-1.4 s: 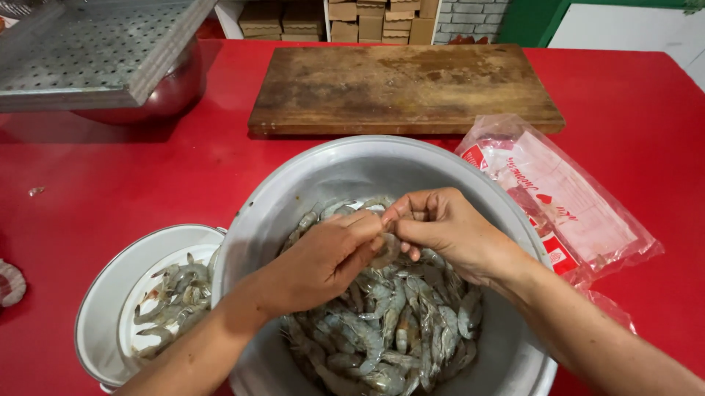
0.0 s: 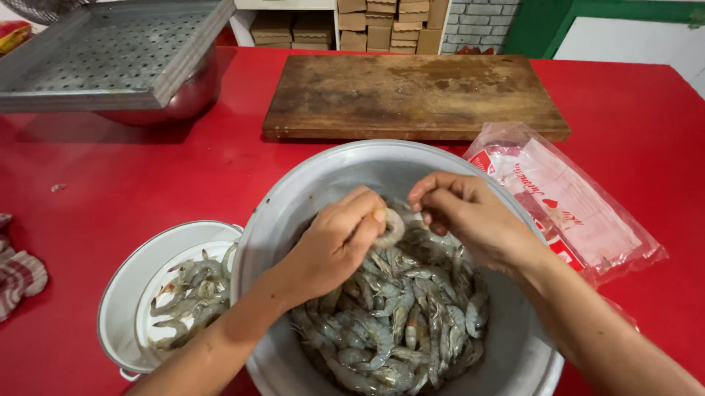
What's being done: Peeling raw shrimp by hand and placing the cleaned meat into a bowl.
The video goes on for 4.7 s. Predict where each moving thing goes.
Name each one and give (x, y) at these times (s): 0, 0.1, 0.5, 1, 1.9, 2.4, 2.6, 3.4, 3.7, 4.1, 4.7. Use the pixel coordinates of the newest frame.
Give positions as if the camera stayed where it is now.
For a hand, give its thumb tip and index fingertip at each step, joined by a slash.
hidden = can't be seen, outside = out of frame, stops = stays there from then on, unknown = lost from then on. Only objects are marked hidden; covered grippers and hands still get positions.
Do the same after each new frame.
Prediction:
raw grey shrimp: (393, 228) (384, 227) (375, 227) (375, 222) (365, 201) (287, 198) (197, 200) hidden hidden hidden hidden
left hand: (382, 216)/(383, 232) (371, 206)/(370, 227) (365, 211)/(361, 236) (353, 212)/(354, 223) (379, 209)/(349, 195) (297, 216)/(298, 194) (190, 234)/(194, 195) (193, 258)/(186, 238) (333, 263)/(339, 258) (401, 264)/(397, 257) (373, 226)/(375, 209)
right hand: (419, 200)/(410, 204) (417, 196)/(410, 200) (379, 227)/(386, 221) (409, 211)/(407, 212) (379, 242)/(382, 247) (552, 256)/(532, 248) (697, 307)/(696, 280) (584, 283)/(564, 277) (633, 274)/(615, 256) (412, 304)/(433, 298) (383, 222)/(376, 195)

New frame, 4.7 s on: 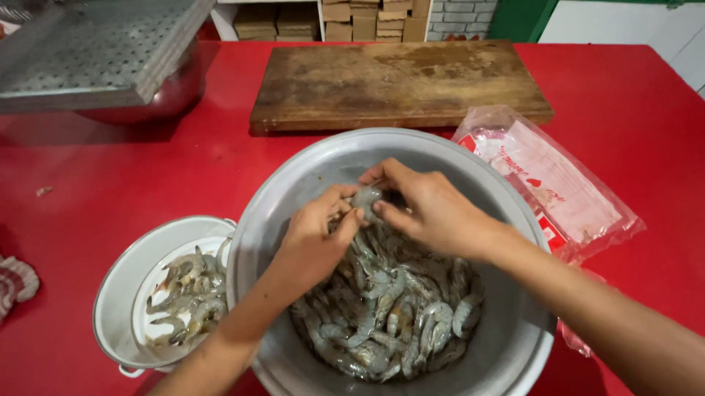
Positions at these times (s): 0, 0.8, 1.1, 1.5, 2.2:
raw grey shrimp: (367, 200) (360, 211) (365, 215) (365, 215) (361, 222)
left hand: (363, 214)/(365, 198) (362, 224)/(361, 222) (362, 229)/(362, 228) (354, 220)/(368, 224) (374, 227)/(366, 215)
right hand: (372, 210)/(364, 184) (375, 223)/(377, 210) (384, 228)/(389, 221) (392, 216)/(381, 215) (389, 217)/(377, 211)

